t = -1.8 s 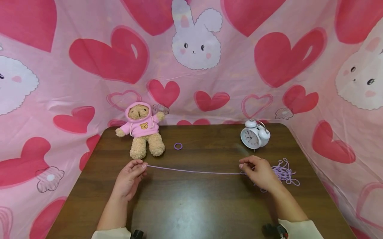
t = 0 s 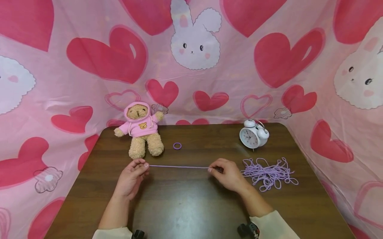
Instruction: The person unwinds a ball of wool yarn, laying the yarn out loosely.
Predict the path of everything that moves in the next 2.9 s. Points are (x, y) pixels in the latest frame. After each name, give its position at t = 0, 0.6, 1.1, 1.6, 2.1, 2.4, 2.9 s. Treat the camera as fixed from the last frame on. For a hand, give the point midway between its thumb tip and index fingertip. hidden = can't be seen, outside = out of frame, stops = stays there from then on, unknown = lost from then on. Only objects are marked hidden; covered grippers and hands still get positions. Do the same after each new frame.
purple wool yarn: (266, 173) (275, 173) (254, 173) (262, 174) (266, 174) (268, 173) hidden
left hand: (145, 165) (161, 166) (184, 166) (204, 169) (224, 171) (235, 173) unknown
right hand: (209, 171) (231, 168) (254, 166) (274, 165) (295, 166) (300, 168) unknown

